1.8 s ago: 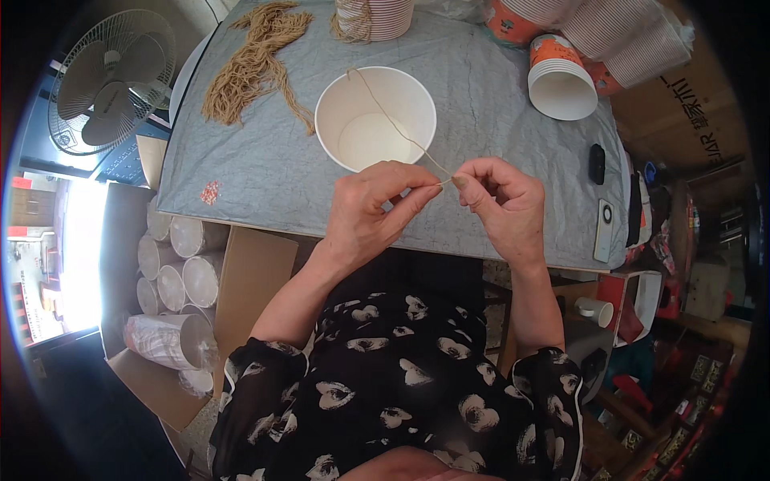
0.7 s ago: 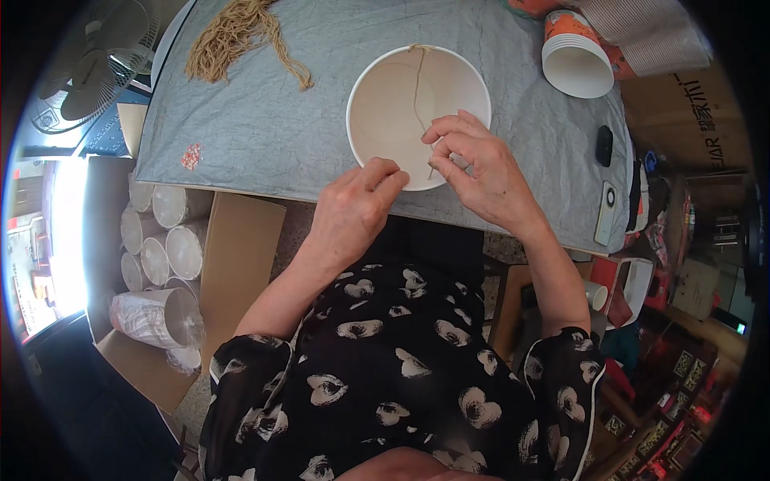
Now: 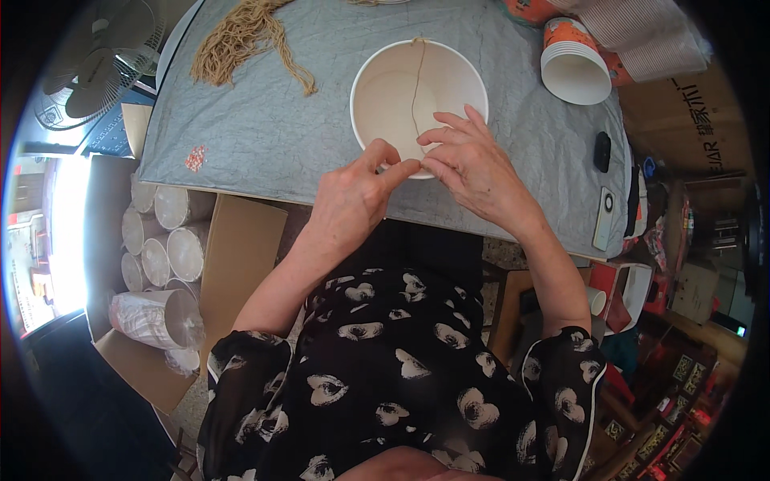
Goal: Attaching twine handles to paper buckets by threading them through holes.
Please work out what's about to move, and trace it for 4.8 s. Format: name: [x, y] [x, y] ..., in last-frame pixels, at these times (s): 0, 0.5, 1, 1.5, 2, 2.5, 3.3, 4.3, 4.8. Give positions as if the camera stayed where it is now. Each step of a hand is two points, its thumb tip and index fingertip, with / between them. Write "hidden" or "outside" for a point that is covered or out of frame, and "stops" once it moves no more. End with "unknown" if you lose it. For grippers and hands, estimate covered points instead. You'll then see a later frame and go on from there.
orange paper bucket with white interior: [419, 109] [400, 94] [410, 100] [416, 96] [424, 93] [421, 96] [416, 93] [447, 104] [447, 104]
strand of jute twine: [415, 101] [395, 96] [404, 107] [420, 104] [429, 98] [433, 104] [436, 107] [430, 110] [427, 107]
left hand: [385, 180]/[412, 168] [382, 161]/[412, 147] [400, 166]/[398, 157] [401, 145]/[403, 140] [419, 107]/[421, 68] [419, 114]/[420, 61] [415, 122]/[421, 125] [417, 118]/[419, 104] [413, 114]/[412, 108]
right hand: [433, 165]/[431, 163] [438, 163]/[438, 155] [443, 170]/[445, 162] [446, 148]/[447, 143] [450, 155]/[457, 147] [447, 108]/[444, 111] [448, 99]/[452, 108] [436, 100]/[432, 106] [439, 128]/[441, 114]

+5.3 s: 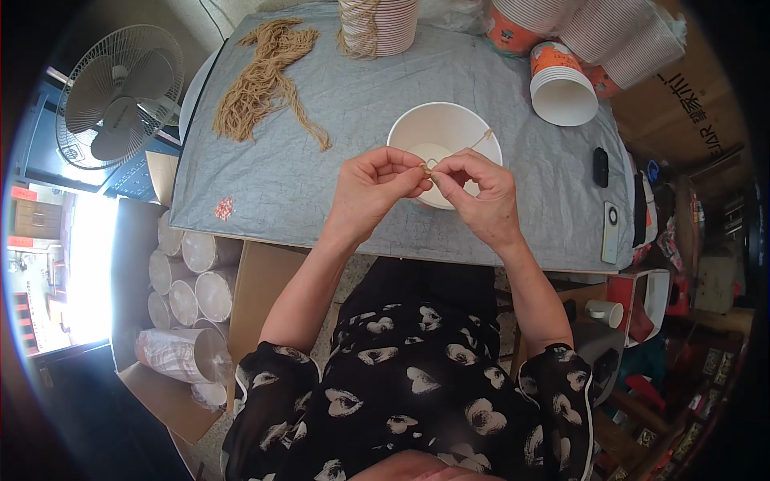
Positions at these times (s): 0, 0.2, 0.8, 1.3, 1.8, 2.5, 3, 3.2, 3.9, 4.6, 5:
strand of jute twine: [432, 165] [433, 167] [437, 174] [436, 178] [437, 182] [439, 180] [438, 182] [436, 186] [440, 188] [441, 185] [437, 180]
left hand: [420, 170]/[421, 165] [423, 173]/[423, 168] [427, 179]/[430, 173] [431, 184]/[430, 179] [434, 186]/[431, 181] [434, 186]/[434, 180] [431, 191]/[430, 183] [430, 193]/[428, 188] [431, 193]/[425, 188] [430, 187]/[424, 183] [426, 187]/[425, 175]
right hand: [437, 179]/[437, 171] [437, 179]/[437, 174] [442, 176]/[438, 173] [444, 176]/[438, 178] [444, 184]/[442, 185] [445, 181]/[445, 186] [445, 180]/[440, 180] [442, 187]/[439, 186] [447, 182]/[446, 182] [454, 172]/[444, 173] [446, 175]/[441, 176]

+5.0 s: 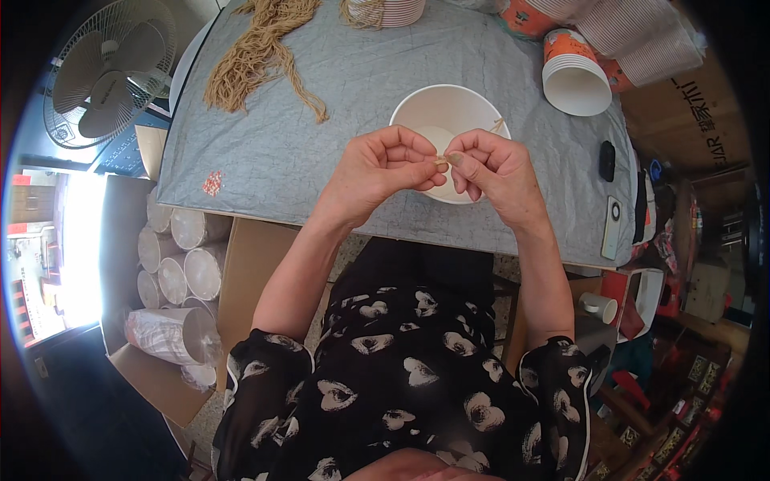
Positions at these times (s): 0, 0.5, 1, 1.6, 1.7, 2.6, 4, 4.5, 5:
left hand: [431, 167]/[430, 154] [432, 166]/[432, 150] [438, 170]/[422, 141] [436, 166]/[415, 146] [436, 167]/[416, 146] [436, 166]/[426, 144] [436, 173]/[434, 163] stops

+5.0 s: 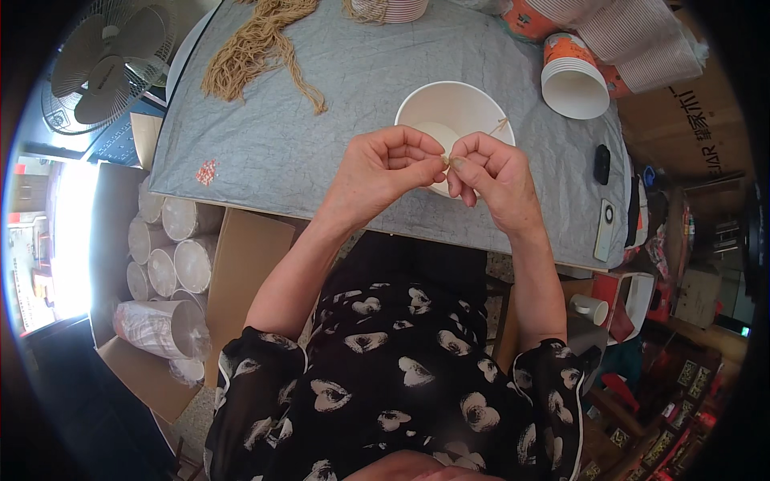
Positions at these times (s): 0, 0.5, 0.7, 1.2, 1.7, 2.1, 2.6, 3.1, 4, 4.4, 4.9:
orange paper bucket with white interior: [454, 138] [454, 137] [453, 137] [453, 137] [453, 137] [450, 137] [459, 135] [474, 49] hidden hidden outside
strand of jute twine: [448, 161] [444, 165] [445, 166] [443, 160] [447, 155] [457, 148] [477, 122] [421, 7] hidden hidden outside
left hand: [438, 165]/[436, 153] [437, 171]/[436, 160] [436, 167]/[435, 159] [433, 161]/[434, 151] [432, 157]/[434, 144] [449, 151]/[449, 148] [423, 152]/[418, 155] [396, 89]/[407, 86] unknown
right hand: [455, 159]/[451, 161] [450, 165]/[447, 163] [453, 160]/[450, 161] [455, 148]/[446, 154] [464, 145]/[458, 155] [466, 138]/[460, 145] [512, 103]/[507, 105] [540, 41]/[558, 7] unknown

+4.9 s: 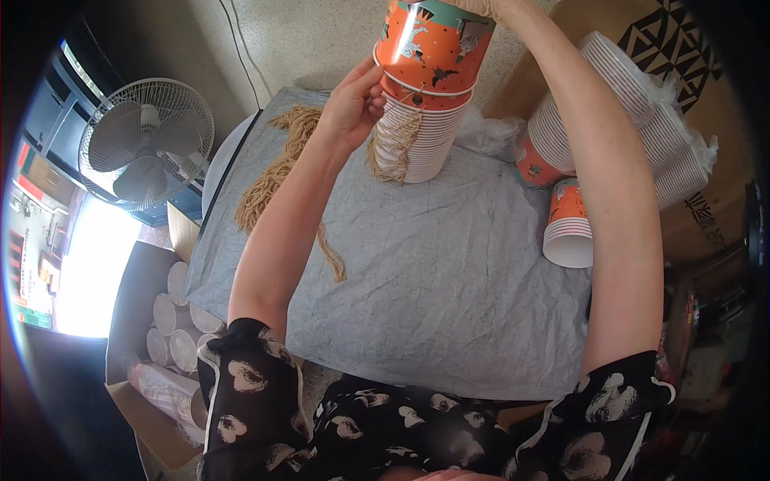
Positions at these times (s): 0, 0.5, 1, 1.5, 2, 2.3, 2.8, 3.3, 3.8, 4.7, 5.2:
orange paper bucket with white interior: [433, 48] [432, 56] [430, 61] [430, 66] [430, 68] [426, 66] [417, 67] [419, 67] [410, 54] stops
strand of jute twine: [391, 94] [410, 103] [407, 115] [410, 118] [410, 118] [410, 118] [410, 118] [410, 118] [410, 118] hidden hidden
left hand: [379, 67]/[385, 59] [395, 94]/[402, 93] [394, 110]/[397, 112] [365, 100]/[372, 103] [353, 26]/[383, 35] [396, 17]/[402, 27] [393, 18]/[404, 28] [377, 11]/[392, 16] [315, 103]/[326, 102] [591, 433]/[618, 422] [537, 306]/[542, 298]
right hand: outside [401, 3]/[422, 0] [398, 14]/[415, 1] [398, 20]/outside [398, 22]/[422, 3] [398, 21]/[425, 2] [394, 27]/[425, 11] [392, 20]/[425, 8] [457, 18]/outside [634, 170]/[639, 151] [595, 242]/[602, 240]

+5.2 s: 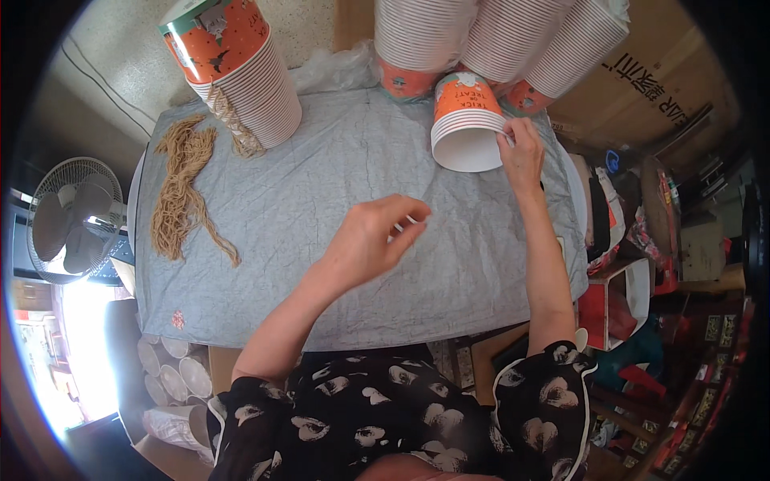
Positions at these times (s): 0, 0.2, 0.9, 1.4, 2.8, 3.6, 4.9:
orange paper bucket with white interior: [468, 144] [471, 148] [474, 178] [380, 266] [334, 300] [332, 290] [341, 304]
left hand: [419, 228]/[423, 215] [426, 182]/[424, 170] [445, 179]/[437, 172] [322, 255]/[325, 247] [304, 292]/[319, 282] [301, 280]/[308, 278] [283, 291]/[295, 271]
right hand: [501, 134]/[507, 129] [506, 141]/[512, 136] [497, 166]/[499, 141] [424, 308]/[429, 223] [331, 311]/[347, 249] [320, 307]/[326, 244] [351, 305]/[370, 281]

